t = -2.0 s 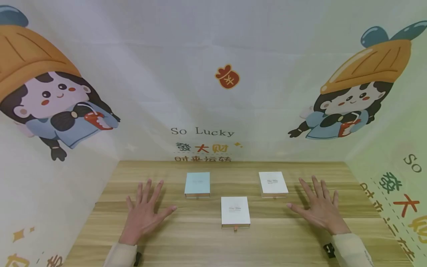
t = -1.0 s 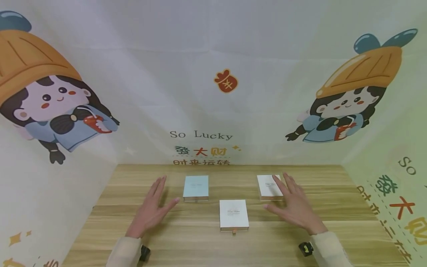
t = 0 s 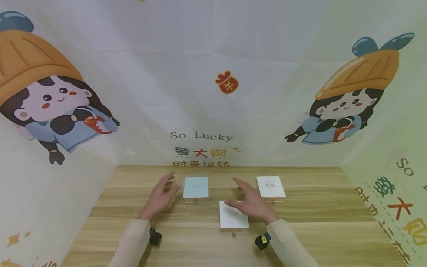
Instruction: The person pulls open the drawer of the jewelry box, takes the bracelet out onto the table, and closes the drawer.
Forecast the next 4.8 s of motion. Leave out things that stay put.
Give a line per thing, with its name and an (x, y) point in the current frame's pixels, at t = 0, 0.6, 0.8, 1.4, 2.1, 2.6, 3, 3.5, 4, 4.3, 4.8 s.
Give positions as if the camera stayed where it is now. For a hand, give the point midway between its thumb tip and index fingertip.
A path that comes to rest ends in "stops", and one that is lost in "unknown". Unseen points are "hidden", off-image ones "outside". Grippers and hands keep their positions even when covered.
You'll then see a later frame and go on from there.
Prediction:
left hand: (175, 174) (182, 172) (183, 172) (184, 175) (181, 177) (177, 184) (177, 191) (180, 195) (181, 195) (181, 188) (194, 185)
right hand: (224, 184) (206, 185) (202, 186) (201, 188) (201, 186) (201, 186) (201, 183) (199, 180) (198, 179) (200, 177) (203, 185)

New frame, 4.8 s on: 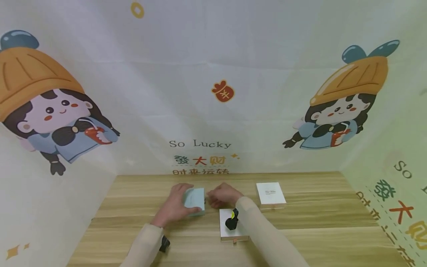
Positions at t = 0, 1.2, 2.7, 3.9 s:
right hand: (203, 192) (203, 197) (212, 195) (221, 193)

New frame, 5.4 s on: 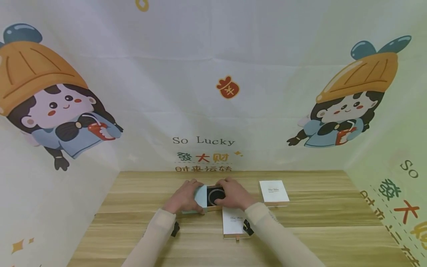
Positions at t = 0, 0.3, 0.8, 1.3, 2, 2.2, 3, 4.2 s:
silver bangle bracelet: (217, 197) (217, 197) (212, 196) (212, 196) (212, 196) (211, 196) (217, 192) (207, 237)
right hand: (211, 189) (207, 191) (206, 191) (207, 194) (206, 195) (206, 194) (208, 188) (197, 230)

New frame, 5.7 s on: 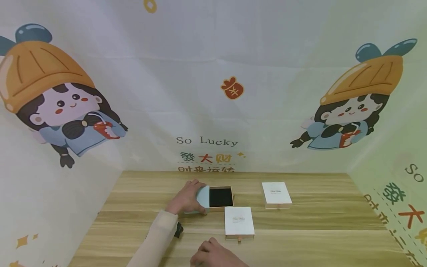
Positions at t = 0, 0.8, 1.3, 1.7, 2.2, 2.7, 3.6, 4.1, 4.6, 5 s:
right hand: (190, 259) (199, 226) (211, 192) (223, 178) (229, 175) (227, 187) (225, 194) (222, 194) (216, 194) (212, 194)

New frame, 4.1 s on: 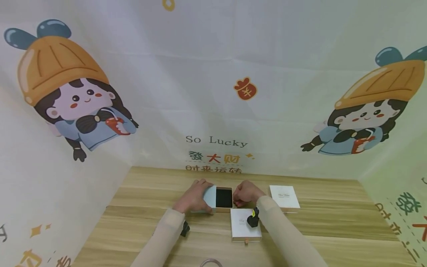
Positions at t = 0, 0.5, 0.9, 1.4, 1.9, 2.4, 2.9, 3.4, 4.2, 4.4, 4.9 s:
left hand: (209, 193) (209, 193) (209, 193) (209, 194) (209, 193) (208, 192) (193, 191) (193, 196) (192, 193) (192, 190) (193, 184)
right hand: (229, 194) (223, 194) (218, 194) (216, 194) (214, 194) (214, 188) (208, 186) (208, 188) (213, 195) (214, 196) (213, 200)

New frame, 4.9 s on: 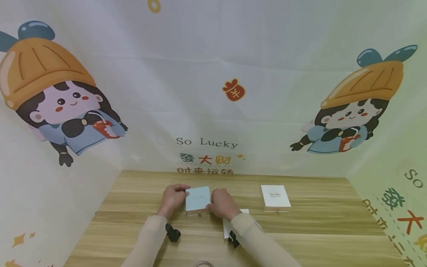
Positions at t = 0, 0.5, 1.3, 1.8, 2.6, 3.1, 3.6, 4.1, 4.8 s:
left hand: (186, 186) (186, 183) (186, 183) (187, 180) (213, 194) (222, 203) (222, 208) (222, 209) (218, 214)
right hand: (205, 202) (204, 203) (204, 203) (213, 206) (236, 211) (242, 218) stops

